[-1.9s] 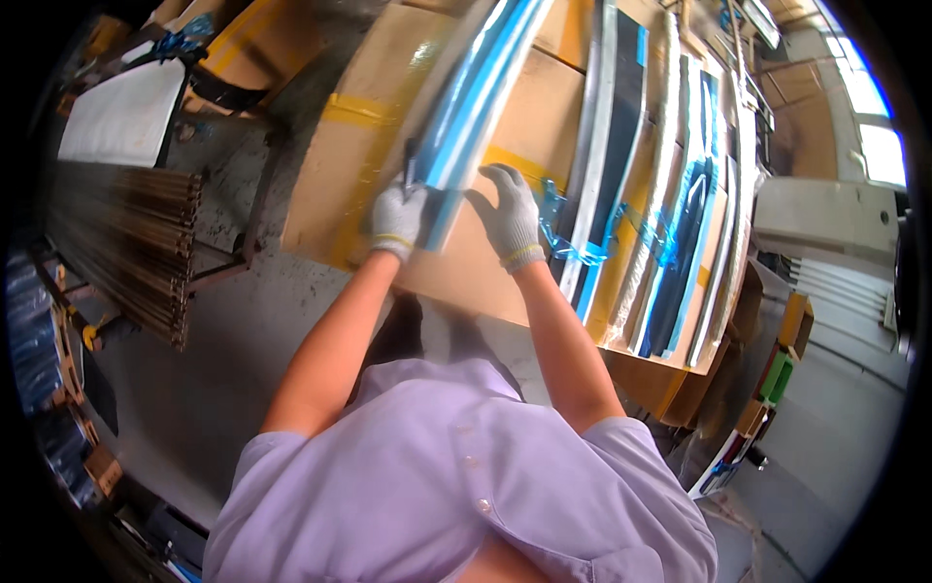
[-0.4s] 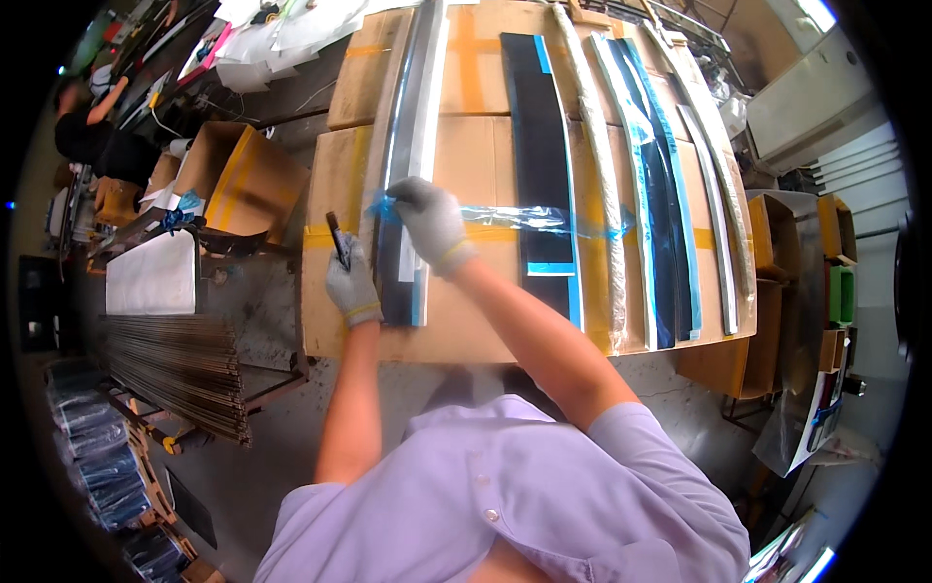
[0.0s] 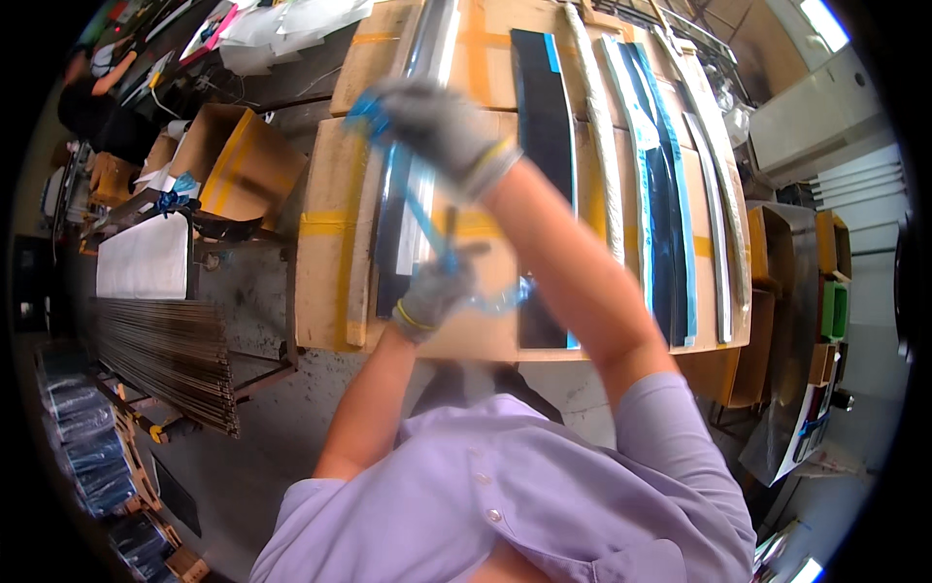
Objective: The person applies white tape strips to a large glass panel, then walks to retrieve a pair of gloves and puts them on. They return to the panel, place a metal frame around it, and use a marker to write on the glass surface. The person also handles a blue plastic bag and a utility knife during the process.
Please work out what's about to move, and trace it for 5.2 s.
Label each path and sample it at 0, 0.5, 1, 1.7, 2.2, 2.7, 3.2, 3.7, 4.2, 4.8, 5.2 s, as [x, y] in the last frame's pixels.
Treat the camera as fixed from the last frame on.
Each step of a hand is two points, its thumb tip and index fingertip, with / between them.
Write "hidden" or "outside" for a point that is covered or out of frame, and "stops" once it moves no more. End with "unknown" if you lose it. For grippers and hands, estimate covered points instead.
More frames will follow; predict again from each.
black marker pen: [450, 233] [364, 252] [344, 279] [562, 549] outside outside outside outside outside outside outside
strip of blue plastic film: [430, 233] [423, 156] [416, 183] [416, 183] hidden hidden hidden hidden hidden hidden hidden
left hand: [460, 270]/[469, 247] [392, 265]/[387, 256] [369, 280]/[362, 276] [632, 467]/[635, 457] [664, 502]/[669, 487] [673, 491]/[674, 477] [706, 548]/[709, 536] outside [721, 581]/[723, 580] [709, 581]/outside [713, 573]/[712, 579]
right hand: [393, 98]/[380, 90] [457, 89]/[452, 84] [599, 173]/[597, 171] [638, 469]/[633, 459] [629, 582]/[626, 575] outside outside outside outside stops

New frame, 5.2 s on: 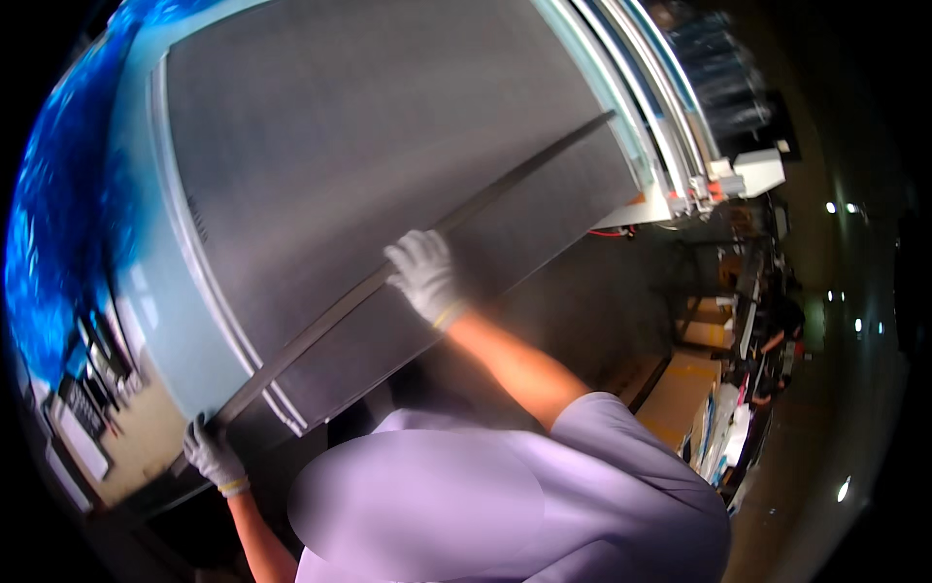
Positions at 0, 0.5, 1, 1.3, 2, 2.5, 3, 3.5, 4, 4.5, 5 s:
black marker pen: [99, 391] [99, 391] [99, 391] [99, 391] [99, 391] [99, 391] [99, 396] [454, 264] [556, 170] [539, 164] [540, 158]
long steel ruler: [376, 281] [388, 261] [393, 246] [348, 275] [323, 295] [305, 307] [334, 284] [408, 245] [474, 208] stops
left hand: [218, 427]/[198, 414] [193, 396]/[185, 402] [190, 371]/[184, 379] [201, 365]/[190, 375] [207, 362]/[195, 368] [183, 365]/[172, 369] [115, 395]/[113, 401] [428, 304]/[424, 309] [394, 255]/[392, 250] [350, 278]/[353, 267] [350, 275]/[353, 264]
right hand: [389, 280]/[393, 246] [380, 264]/[399, 251] [402, 236]/[415, 226] [409, 235]/[419, 227] [417, 234]/[428, 223] [420, 226]/[429, 219] [417, 225]/[426, 217] [441, 288]/[430, 286] [537, 175]/[534, 166] [525, 189]/[520, 175] [526, 182]/[522, 174]

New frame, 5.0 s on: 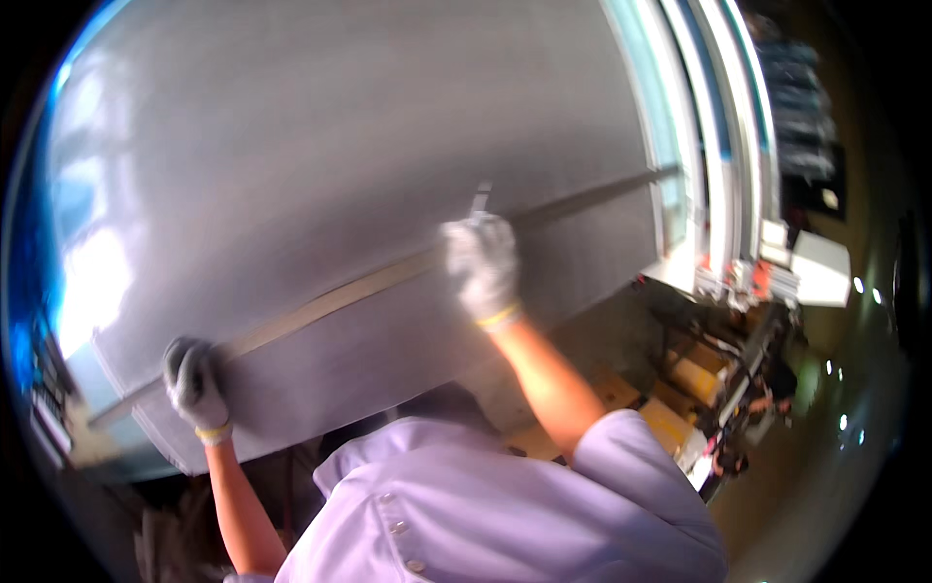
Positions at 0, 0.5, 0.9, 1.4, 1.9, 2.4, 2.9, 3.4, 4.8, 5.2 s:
black marker pen: [475, 219] [492, 235] [495, 234] [495, 235] [485, 238] [475, 238] [471, 237] [473, 235] [496, 234] [403, 270]
long steel ruler: [347, 296] [241, 337] [242, 334] [239, 337] [241, 335] [359, 288] [359, 288] [352, 291] [244, 335] [205, 355]
left hand: [198, 352]/[198, 344] [199, 349]/[192, 344] [204, 349]/[194, 340] [202, 349]/[193, 342] [198, 350]/[191, 343] [185, 360]/[183, 348] [184, 361]/[181, 351] [185, 360]/[184, 349] [204, 352]/[194, 344] [186, 374]/[165, 362]
right hand: [456, 242]/[446, 234] [475, 225]/[476, 213] [481, 224]/[482, 211] [481, 225]/[483, 211] [473, 229]/[471, 218] [457, 245]/[451, 228] [444, 258]/[445, 231] [455, 241]/[448, 231] [481, 224]/[482, 211] [377, 251]/[381, 213]

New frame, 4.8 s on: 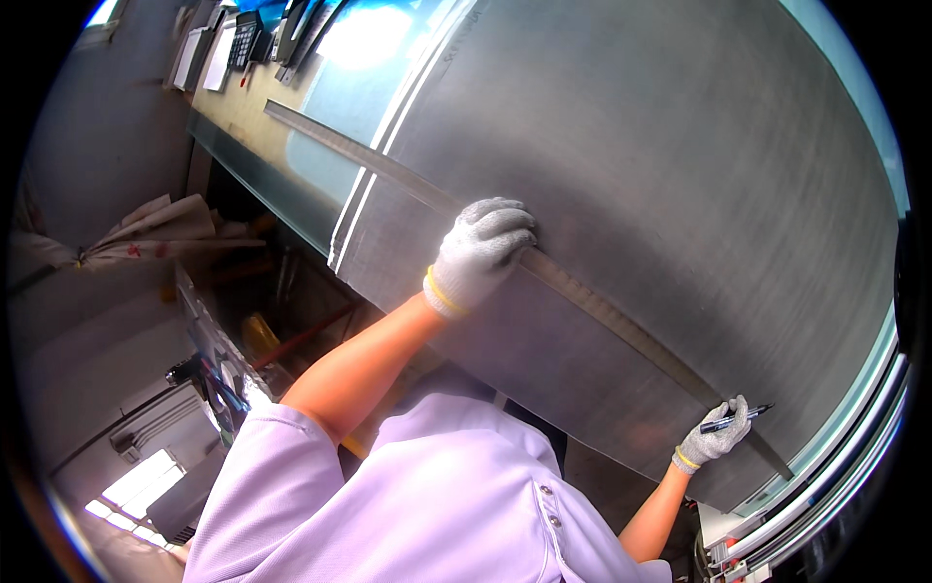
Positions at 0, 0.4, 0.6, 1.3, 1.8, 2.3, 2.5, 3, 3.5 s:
black marker pen: [735, 418] [733, 412] [589, 245] [422, 140] [451, 146] [535, 197] [598, 243] [721, 357] [774, 425]
long steel ruler: [561, 281] [535, 262] [508, 243] [468, 215] [471, 219] [499, 234] [522, 247] [611, 313] [702, 396]
left hand: [520, 250]/[531, 239] [482, 241]/[489, 215] [441, 234]/[438, 201] [437, 230]/[438, 205] [439, 228]/[439, 203] [434, 219]/[438, 195] [431, 217]/[438, 194] [481, 256]/[491, 239] [682, 407]/[702, 401]
right hand: [733, 401]/[743, 397] [735, 387]/[752, 367] [590, 239]/[589, 220] [403, 139]/[410, 138] [430, 148]/[441, 151] [515, 189]/[522, 198] [579, 234]/[585, 241] [712, 347]/[711, 351] [768, 418]/[767, 419]

